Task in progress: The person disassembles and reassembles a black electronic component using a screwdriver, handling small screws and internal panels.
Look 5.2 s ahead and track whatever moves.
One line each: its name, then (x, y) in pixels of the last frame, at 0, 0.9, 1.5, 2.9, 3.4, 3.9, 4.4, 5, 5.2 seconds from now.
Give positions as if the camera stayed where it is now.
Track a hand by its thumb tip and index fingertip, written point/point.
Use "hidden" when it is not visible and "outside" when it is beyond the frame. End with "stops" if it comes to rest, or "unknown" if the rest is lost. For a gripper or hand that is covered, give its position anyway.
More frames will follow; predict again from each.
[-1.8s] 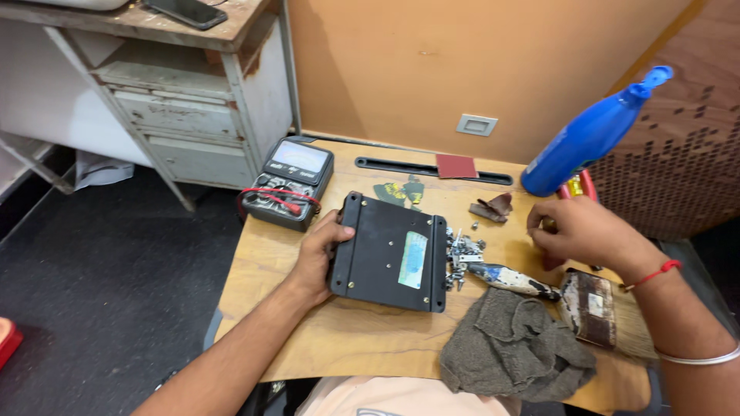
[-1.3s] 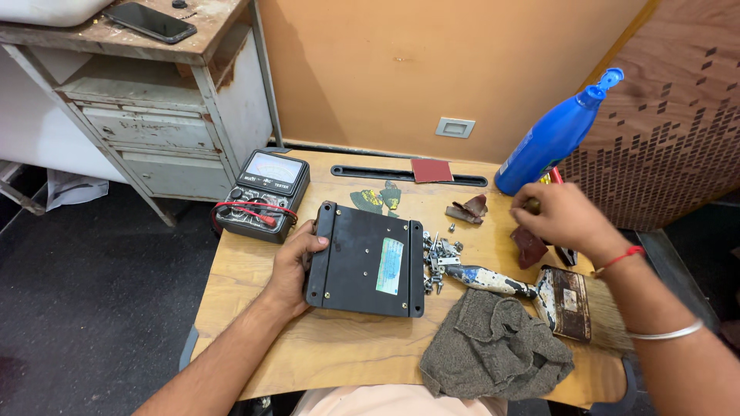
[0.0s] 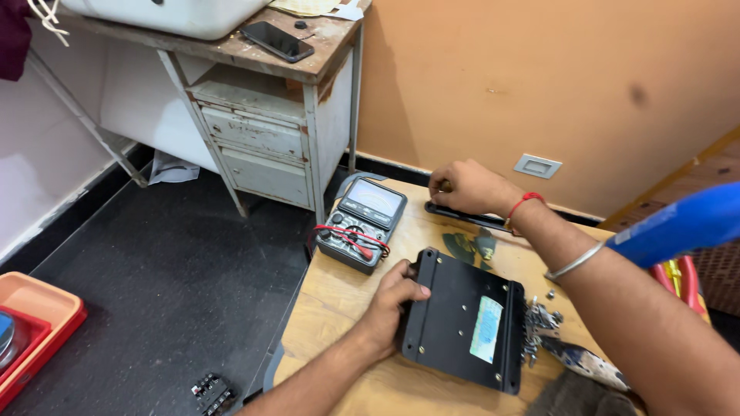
amber-handled screwdriver: (445, 185) (444, 200) (485, 188) (541, 186) (582, 275) (572, 283) (570, 286) (527, 304) (551, 294)
right hand: (436, 199)/(437, 196) (442, 207)/(438, 206) (437, 199)/(439, 197) (519, 115)/(520, 130) (701, 218)/(662, 255) (693, 227)/(652, 265) (696, 234)/(650, 273) (616, 263)/(593, 295) (585, 242)/(563, 258)

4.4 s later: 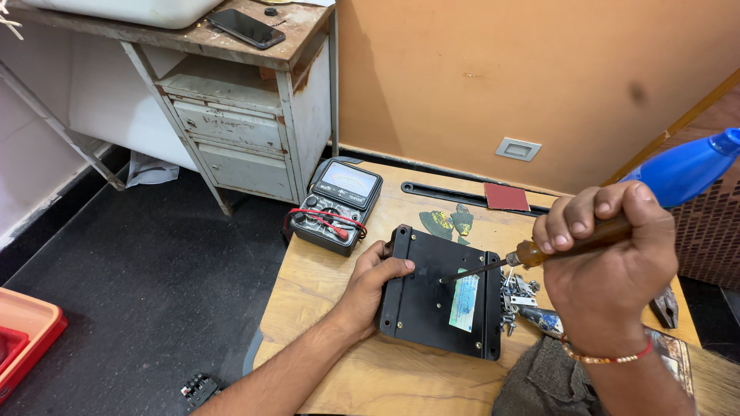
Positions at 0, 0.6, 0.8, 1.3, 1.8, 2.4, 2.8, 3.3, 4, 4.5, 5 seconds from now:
amber-handled screwdriver: (538, 251) (494, 266) (515, 254) (510, 245) (520, 259) (523, 254) (522, 253) (523, 260) (565, 250) (515, 270) (490, 287)
right hand: (650, 191)/(610, 232) (573, 219)/(555, 253) (543, 200)/(526, 219) (548, 232)/(542, 214) (521, 248)/(544, 207) (557, 260)/(566, 218) (538, 259)/(554, 207) (542, 250)/(550, 212) (608, 246)/(611, 228) (505, 281)/(497, 263) (449, 291)/(445, 279)

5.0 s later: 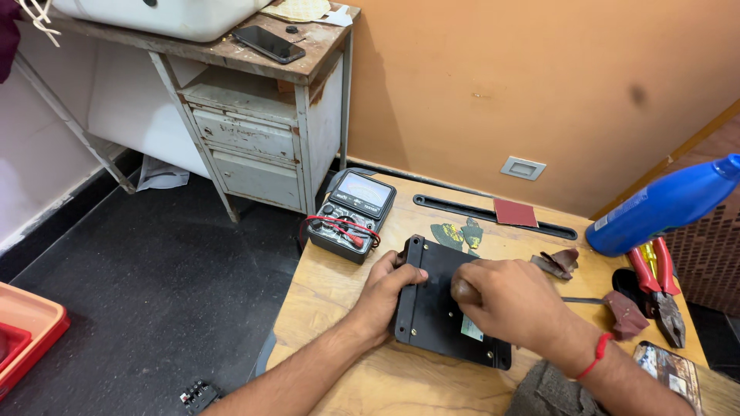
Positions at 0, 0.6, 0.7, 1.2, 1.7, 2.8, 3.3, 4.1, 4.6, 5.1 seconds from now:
black finned electronic unit: (449, 303) (454, 300) (453, 299) (449, 295) (438, 298) (352, 295) (347, 300) (348, 298) (353, 301) (357, 303)
amber-handled screwdriver: (503, 295) (442, 170) (445, 169) (556, 236) (611, 288) (569, 300) (541, 290) (564, 310) (534, 283) (536, 282)
pile of screws and metal tabs: (527, 309) (527, 309) (527, 309) (527, 309) (527, 309) (527, 309) (513, 310) (518, 307) (513, 307) (511, 308)
left hand: (420, 271)/(417, 268) (419, 271)/(416, 268) (421, 271)/(416, 268) (415, 268)/(414, 262) (396, 273)/(407, 257) (299, 283)/(330, 267) (296, 281)/(326, 271) (294, 282)/(323, 277) (299, 283)/(329, 271) (300, 282)/(332, 271)
right hand: (463, 298)/(459, 286) (440, 190)/(458, 183) (440, 188)/(453, 182) (548, 249)/(552, 246) (593, 301)/(596, 289) (553, 305)/(548, 287) (530, 309)/(517, 284) (545, 323)/(535, 304) (521, 293)/(521, 283) (517, 290)/(518, 282)

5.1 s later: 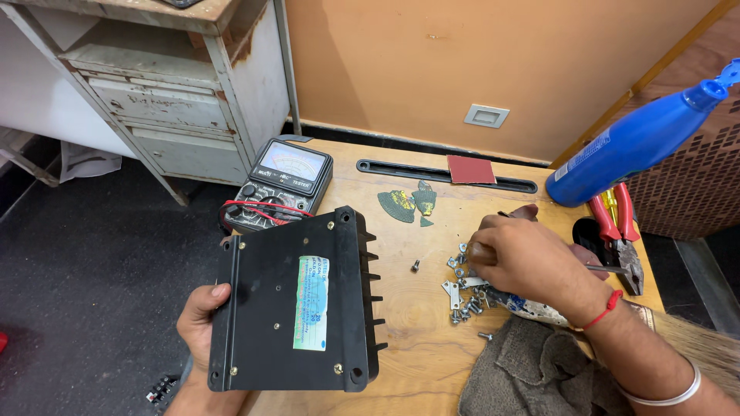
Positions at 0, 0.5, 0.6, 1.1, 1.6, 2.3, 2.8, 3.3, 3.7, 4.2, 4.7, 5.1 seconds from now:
black finned electronic unit: (295, 303) (298, 299) (305, 297) (324, 299) (329, 306) (329, 304) (331, 307) (331, 309) (333, 310) (340, 307) (397, 263) (395, 261)
amber-handled screwdriver: (497, 254) (489, 238) (489, 218) (402, 147) (375, 138) (375, 147) (379, 140) (375, 150) (384, 144) (420, 129) (569, 203) (505, 226)
left hand: (220, 289)/(261, 270) (224, 286)/(259, 254) (230, 285)/(269, 254) (252, 287)/(298, 270) (253, 288)/(301, 276) (251, 285)/(301, 266) (255, 286)/(303, 270) (254, 288)/(302, 274) (255, 291)/(303, 274) (266, 291)/(303, 263) (343, 243)/(348, 236) (343, 243)/(346, 234)
right hand: (477, 266)/(478, 257) (478, 254)/(484, 244) (473, 234)/(494, 232) (416, 159)/(403, 161) (374, 154)/(394, 150) (373, 163)/(391, 157) (375, 159)/(374, 156) (376, 163)/(365, 162) (378, 161)/(370, 159) (399, 147)/(401, 142) outside/(665, 165) (653, 144)/(574, 203)

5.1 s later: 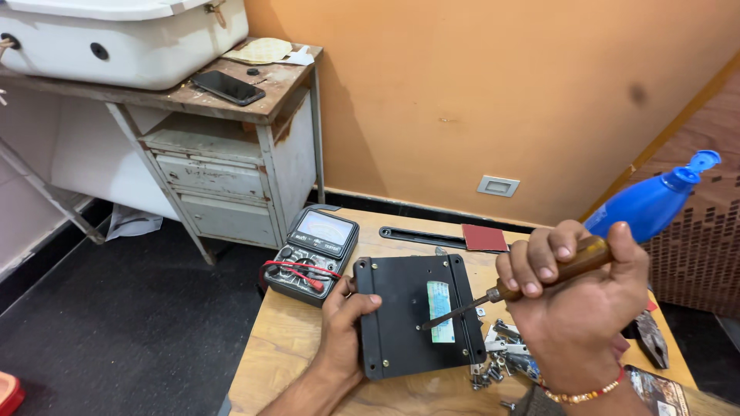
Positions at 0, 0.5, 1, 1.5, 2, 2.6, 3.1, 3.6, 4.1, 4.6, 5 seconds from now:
amber-handled screwdriver: (515, 288) (509, 294) (501, 311) (477, 327) (498, 311) (498, 320) (498, 318) (499, 313) (502, 320) (500, 325) (506, 327)
right hand: (629, 225)/(570, 270) (622, 237)/(562, 286) (623, 267)/(569, 309) (575, 284)/(543, 311) (545, 249)/(528, 270) (522, 298)/(547, 295) (568, 317)/(570, 331) (538, 311)/(549, 273) (544, 314)/(549, 282) (540, 323)/(545, 281) (549, 329)/(547, 296)

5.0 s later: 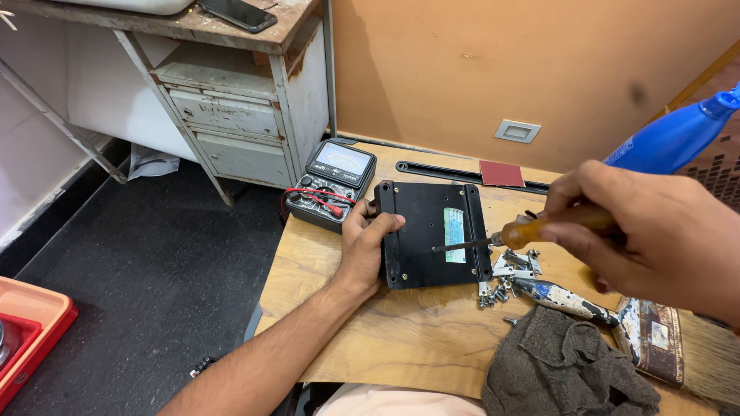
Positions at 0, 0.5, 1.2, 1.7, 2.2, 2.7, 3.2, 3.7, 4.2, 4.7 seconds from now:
amber-handled screwdriver: (520, 235) (521, 227) (591, 245) (546, 263) (540, 259) stops
right hand: (563, 242)/(563, 212) (560, 238)/(573, 201) (604, 266)/(632, 263) (557, 277)/(564, 260) (439, 258)/(444, 254) (437, 263)/(444, 256) (447, 266)/(440, 253) (439, 266)/(444, 256) (441, 261)/(444, 250) (457, 165)/(459, 162)

